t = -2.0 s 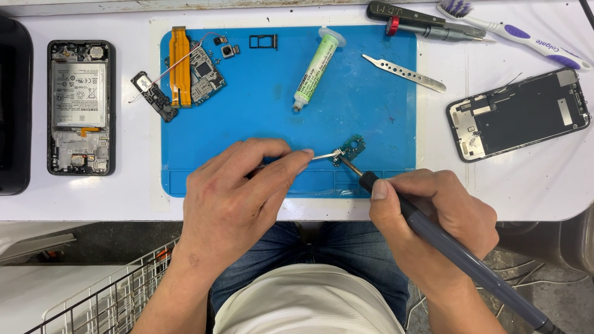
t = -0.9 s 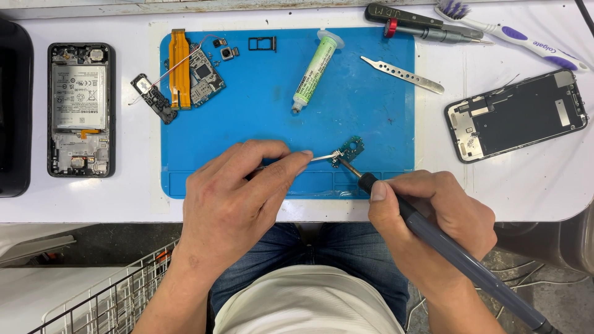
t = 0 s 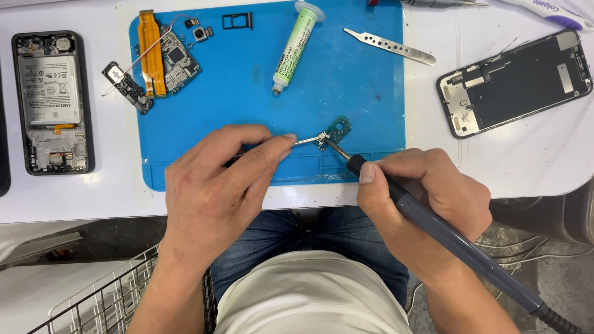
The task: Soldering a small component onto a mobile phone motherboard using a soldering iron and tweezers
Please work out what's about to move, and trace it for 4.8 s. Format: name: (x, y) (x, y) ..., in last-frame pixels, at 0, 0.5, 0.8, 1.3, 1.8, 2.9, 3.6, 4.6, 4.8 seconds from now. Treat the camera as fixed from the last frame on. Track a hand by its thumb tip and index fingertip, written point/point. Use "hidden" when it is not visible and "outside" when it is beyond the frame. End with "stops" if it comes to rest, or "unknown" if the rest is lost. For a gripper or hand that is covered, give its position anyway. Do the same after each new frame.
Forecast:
grey soldering iron: (436, 228) (437, 228) (436, 227) (434, 227) (434, 228) (471, 232) (504, 219) (478, 217) (476, 216)
right hand: (368, 166)/(381, 172) (369, 166)/(380, 172) (368, 167)/(380, 172) (365, 165)/(378, 172) (366, 165)/(376, 173) (414, 168)/(426, 175) (450, 146)/(455, 161) (417, 143)/(428, 158) (418, 143)/(429, 160)

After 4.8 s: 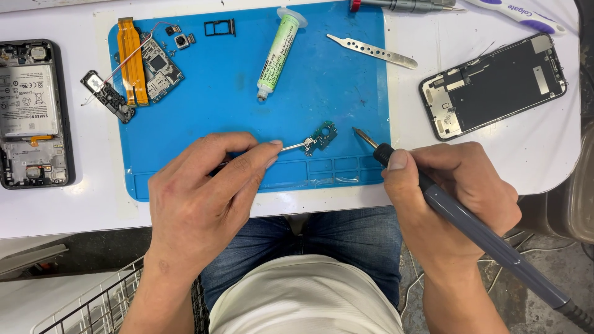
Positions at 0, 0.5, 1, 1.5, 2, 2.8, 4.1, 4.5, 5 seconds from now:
grey soldering iron: (459, 217) (462, 217) (461, 217) (458, 214) (461, 217) (460, 213) (457, 212) (464, 235) (420, 225)
right hand: (401, 146)/(413, 162) (403, 146)/(416, 162) (401, 145)/(414, 161) (399, 146)/(411, 162) (399, 145)/(413, 162) (399, 146)/(414, 162) (400, 147)/(414, 167) (395, 167)/(403, 177) (352, 168)/(368, 172)

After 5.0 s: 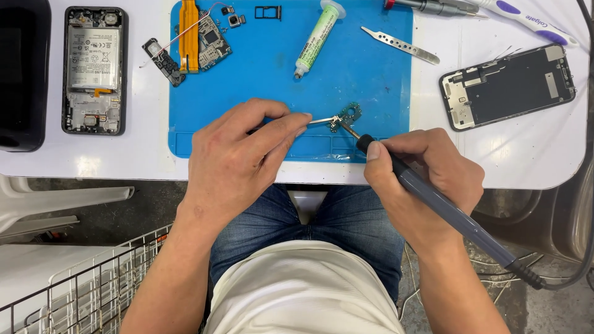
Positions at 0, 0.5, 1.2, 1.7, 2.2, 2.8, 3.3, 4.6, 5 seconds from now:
grey soldering iron: (432, 198) (429, 196) (431, 196) (429, 196) (429, 197) (430, 196) (431, 196) (528, 184) (509, 187)
right hand: (376, 142)/(389, 149) (373, 143)/(384, 149) (375, 143)/(386, 149) (373, 143)/(384, 150) (374, 141)/(385, 150) (375, 141)/(385, 151) (376, 141)/(388, 152) (481, 139)/(472, 153) (457, 132)/(461, 141)

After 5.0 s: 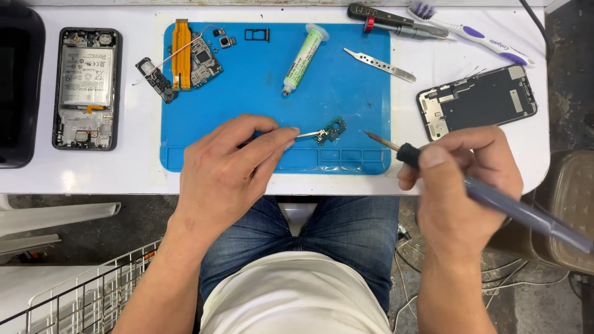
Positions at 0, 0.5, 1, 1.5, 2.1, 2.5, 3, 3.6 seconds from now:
grey soldering iron: (483, 193) (475, 187) (455, 206) (570, 200) (554, 203) (546, 200) (547, 199) (556, 201)
thin metal tweezers: (303, 135) (303, 135) (303, 136) (296, 138) (295, 137) (296, 137) (296, 138) (276, 131)
left hand: (288, 140)/(296, 134) (288, 140)/(295, 135) (287, 141)/(295, 137) (290, 141)/(300, 135) (292, 141)/(301, 132) (293, 140)/(300, 132) (293, 140)/(301, 132) (286, 135)/(295, 113)
right hand: (434, 143)/(438, 152) (420, 132)/(424, 149) (412, 164)/(425, 155) (505, 140)/(511, 156) (495, 143)/(498, 148) (487, 139)/(492, 146) (488, 140)/(494, 147) (507, 140)/(509, 152)

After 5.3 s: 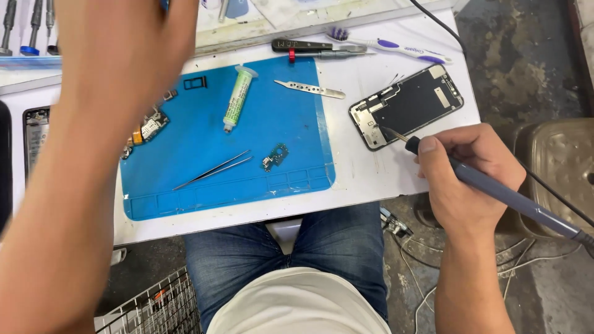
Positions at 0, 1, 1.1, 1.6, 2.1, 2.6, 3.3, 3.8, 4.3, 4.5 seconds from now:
grey soldering iron: (492, 188) (480, 179) (481, 179) (480, 179) (479, 176) (483, 178) (400, 169) (391, 194) (393, 182) (392, 182)
thin metal tweezers: (215, 170) (228, 164) (228, 164) (228, 164) (229, 163) (228, 164) (231, 164) stops
right hand: (430, 136)/(433, 147) (421, 127)/(424, 146) (421, 127)/(424, 145) (420, 128)/(422, 145) (420, 127)/(422, 143) (422, 128)/(424, 144) (339, 134)/(344, 151) (334, 157)/(341, 154) (335, 143)/(343, 152) (335, 142)/(342, 151)

